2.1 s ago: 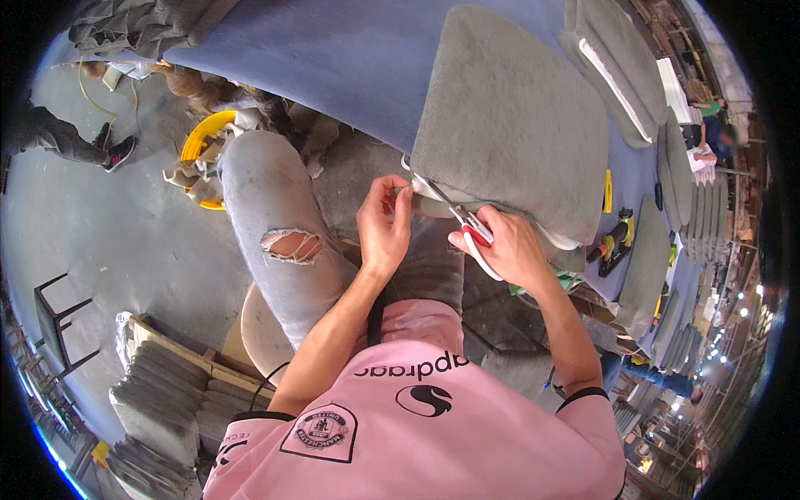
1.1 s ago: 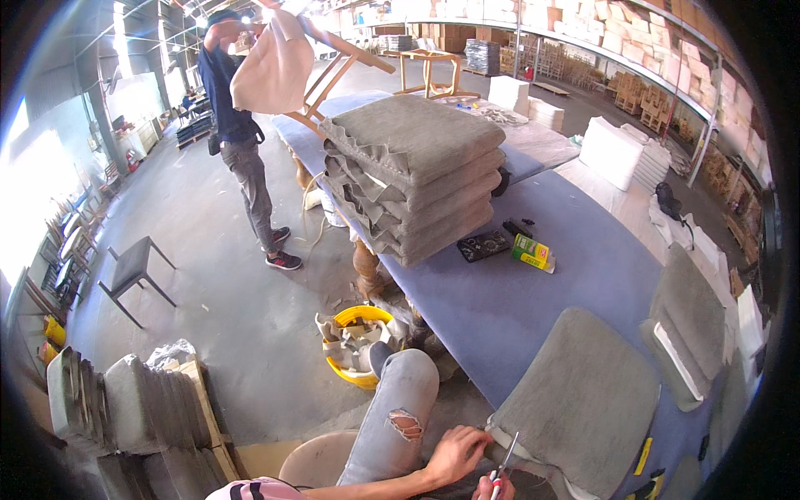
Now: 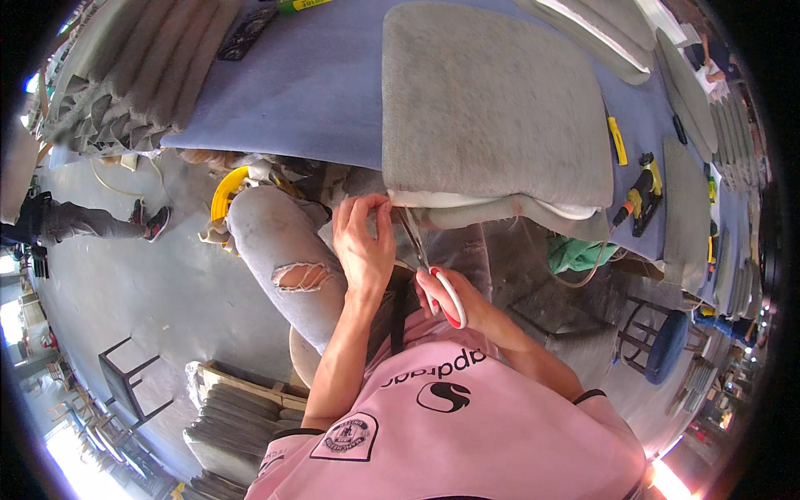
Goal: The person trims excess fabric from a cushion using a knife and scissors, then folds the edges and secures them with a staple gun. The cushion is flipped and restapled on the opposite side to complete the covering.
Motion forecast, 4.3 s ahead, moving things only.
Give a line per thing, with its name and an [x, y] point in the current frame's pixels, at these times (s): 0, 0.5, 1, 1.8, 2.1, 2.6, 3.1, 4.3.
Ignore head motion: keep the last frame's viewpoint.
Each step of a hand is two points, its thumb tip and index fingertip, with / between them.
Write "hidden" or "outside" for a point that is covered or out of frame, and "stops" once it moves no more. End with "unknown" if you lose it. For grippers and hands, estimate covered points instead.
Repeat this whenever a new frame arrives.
red and white scissors: [428, 269] [421, 255] [446, 292] [457, 293] [433, 297] [405, 278] [401, 263] [440, 261]
left hand: [383, 207]/[380, 202] [383, 209]/[378, 204] [386, 206]/[376, 200] [369, 228]/[370, 216] [387, 229]/[380, 246] [384, 235]/[375, 250] [381, 236]/[375, 249] [300, 249]/[306, 263]
right hand: [418, 272]/[422, 296] [405, 259]/[423, 278] [433, 303]/[445, 314] [449, 306]/[454, 319] [424, 303]/[426, 320] [395, 284]/[393, 310] [394, 267]/[387, 292] [426, 266]/[429, 274]

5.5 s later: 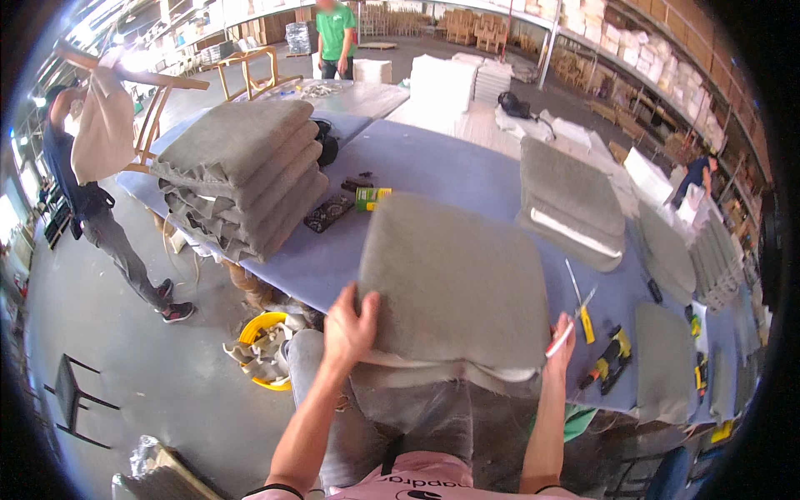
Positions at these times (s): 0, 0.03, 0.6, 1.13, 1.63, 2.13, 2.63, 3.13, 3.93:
grey fabric seat cushion: [452, 287] [440, 284] [423, 289] [428, 295] [429, 295] [424, 295] [422, 298] [403, 310] [399, 303]
red and white scissors: [571, 325] [560, 319] [514, 395] [450, 428] [452, 396] [460, 392] [464, 403] [469, 431] [479, 414]
left hand: [371, 295]/[351, 282] [360, 294]/[340, 281] [451, 366]/[457, 357] [479, 367]/[464, 368] [472, 364]/[456, 368] [473, 367]/[456, 371] [468, 375]/[453, 377] [426, 414]/[409, 420] [430, 415]/[416, 421]
right hand: [565, 316]/[560, 316] [556, 313]/[552, 313] [506, 394]/[492, 407] [453, 426]/[424, 432] [460, 390]/[422, 394] [464, 387]/[438, 399] [460, 401]/[448, 422] [460, 442]/[473, 439] [481, 424]/[491, 417]

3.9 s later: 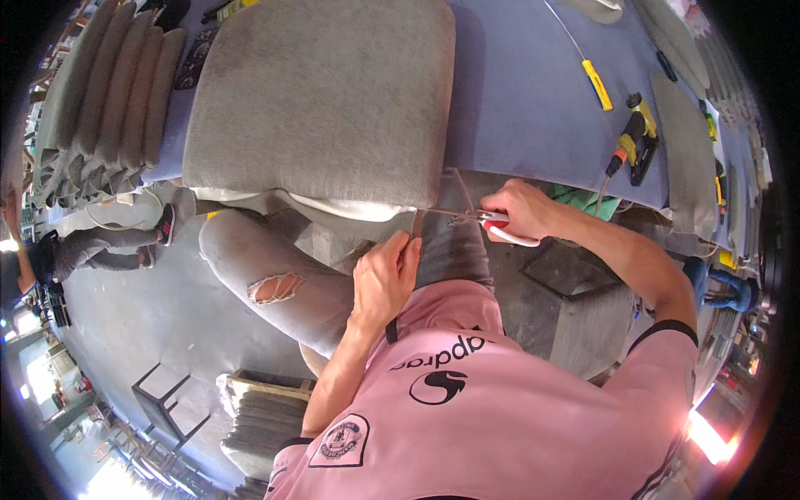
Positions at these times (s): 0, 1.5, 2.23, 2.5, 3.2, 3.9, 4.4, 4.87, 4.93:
grey fabric seat cushion: [320, 102] [324, 100] [329, 98] [327, 101] [330, 95] [321, 98] [280, 110] [166, 121] [156, 113]
red and white scissors: [485, 219] [520, 220] [575, 103] [571, 103] [561, 101] [547, 86] stops
left hand: [416, 242]/[402, 255] [392, 207]/[415, 213] [402, 207]/[418, 212] [409, 204]/[424, 213] [430, 208]/[439, 216] [186, 252]/[173, 241] [149, 158]/[144, 153] [288, 372]/[242, 347] [365, 285]/[406, 257]
right hand: [490, 232]/[502, 221] [508, 236]/[518, 233] [564, 102]/[567, 111] [559, 101]/[570, 118] [552, 104]/[567, 119] [552, 106]/[566, 82] [435, 160]/[423, 105] [341, 55]/outside [339, 48]/outside

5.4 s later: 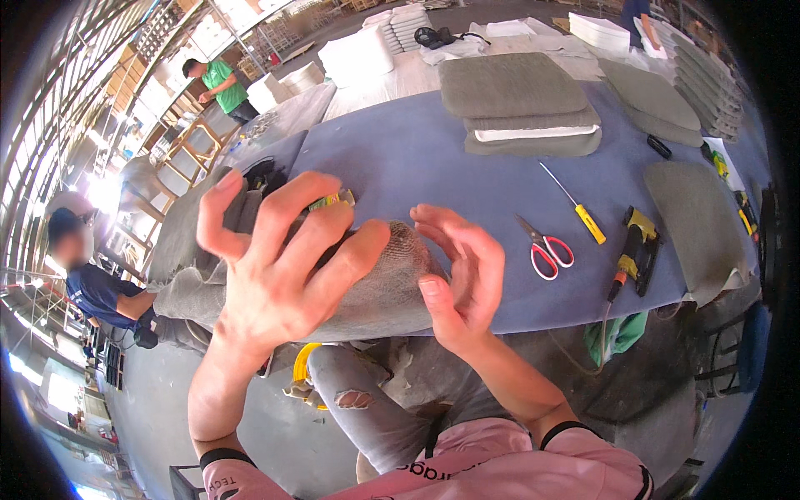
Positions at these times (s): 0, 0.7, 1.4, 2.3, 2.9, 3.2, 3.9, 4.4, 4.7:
grey fabric seat cushion: [350, 287] [311, 300] [344, 303] [345, 266] [345, 277] [349, 277] [345, 284] [357, 287] [375, 373]
yellow-handled screwdriver: [581, 212] [581, 212] [581, 212] [569, 194] [703, 304] [750, 277] [414, 180] [512, 15] [600, 190]
left hand: [347, 249]/[366, 232] [380, 313]/[357, 301] [371, 291]/[338, 268] [394, 192]/[410, 197] [401, 201]/[395, 222] [399, 203]/[411, 217] [412, 204]/[427, 219] [428, 215]/[445, 230] [462, 335]/[438, 340]
right hand: [411, 283]/[440, 230] [404, 300]/[406, 285] [393, 291]/[404, 264] [563, 198]/[568, 190] [714, 345]/[707, 279] [737, 336]/[742, 278] unknown

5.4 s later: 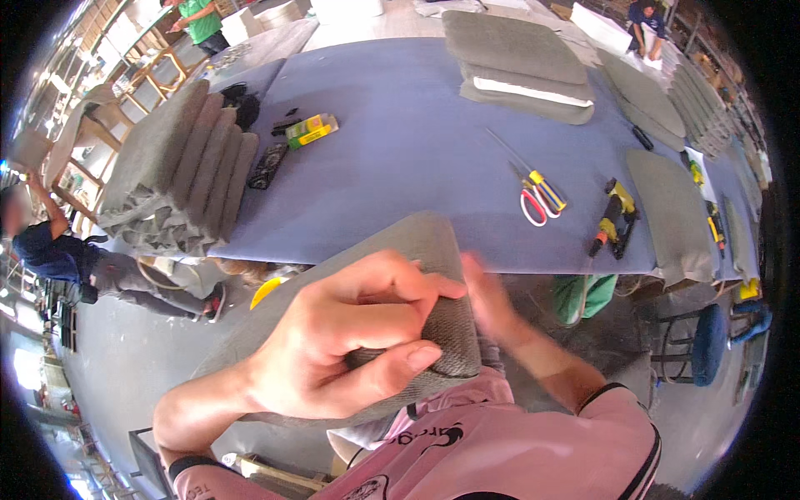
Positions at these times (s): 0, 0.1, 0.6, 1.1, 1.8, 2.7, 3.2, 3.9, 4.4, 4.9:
grey fabric seat cushion: [375, 312] [367, 315] [392, 307] [407, 287] [409, 283] [407, 275] [373, 280] [384, 280] [447, 183] [318, 156]
yellow and black staple gun: [615, 217] [615, 217] [615, 217] [619, 215] [565, 266] [543, 273] [543, 272] [545, 217] stops
left hand: [426, 352]/[389, 360] [432, 359]/[396, 364] [522, 255]/[501, 250] [517, 260]/[500, 259] [513, 262]/[501, 260] [517, 265]/[509, 266] [500, 266]/[502, 243] [379, 394]/[380, 368] [335, 254]/[304, 198] [311, 193]/[266, 154]
right hand: [467, 265]/[457, 268] [407, 322]/[393, 325] [425, 288]/[408, 271] [597, 212]/[619, 199] [549, 312]/[558, 286] [538, 317]/[544, 288] [534, 288]/[543, 274] [491, 210]/[492, 189] [592, 82]/[570, 85] [298, 181]/[259, 97]

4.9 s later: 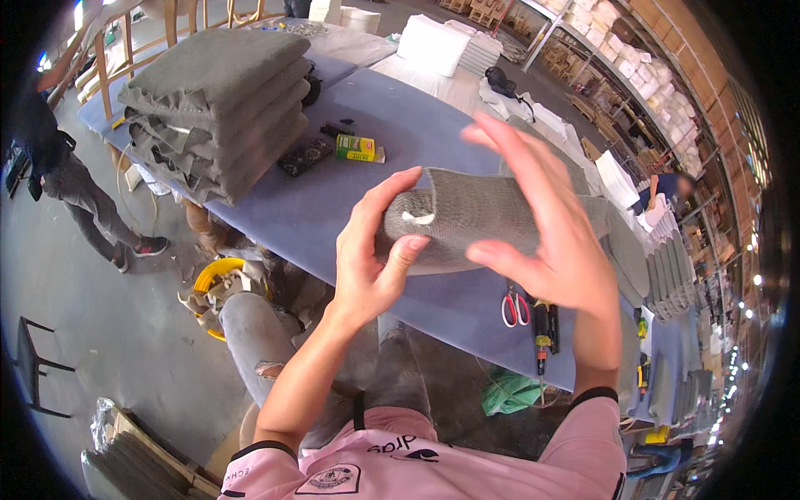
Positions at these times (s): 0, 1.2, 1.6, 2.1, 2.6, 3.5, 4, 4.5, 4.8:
grey fabric seat cushion: [481, 225] [463, 224] [465, 223] [457, 225] [460, 231] [445, 240] [439, 293] [539, 213] [443, 202]
left hand: [427, 237]/[406, 177] [424, 216]/[417, 199] [423, 214]/[422, 187] [413, 220]/[408, 191] [428, 241]/[427, 224] [433, 282]/[364, 184] [408, 324]/[340, 265] [623, 130]/[601, 141] [544, 204]/[544, 201]
right hand: [478, 241]/[490, 156] [462, 237]/[460, 197] [460, 197]/[471, 182] [455, 202]/[466, 187] [463, 236]/[482, 212] [418, 218]/[427, 209] [406, 309]/[438, 306] [580, 191]/[547, 206] [526, 210]/[500, 211]

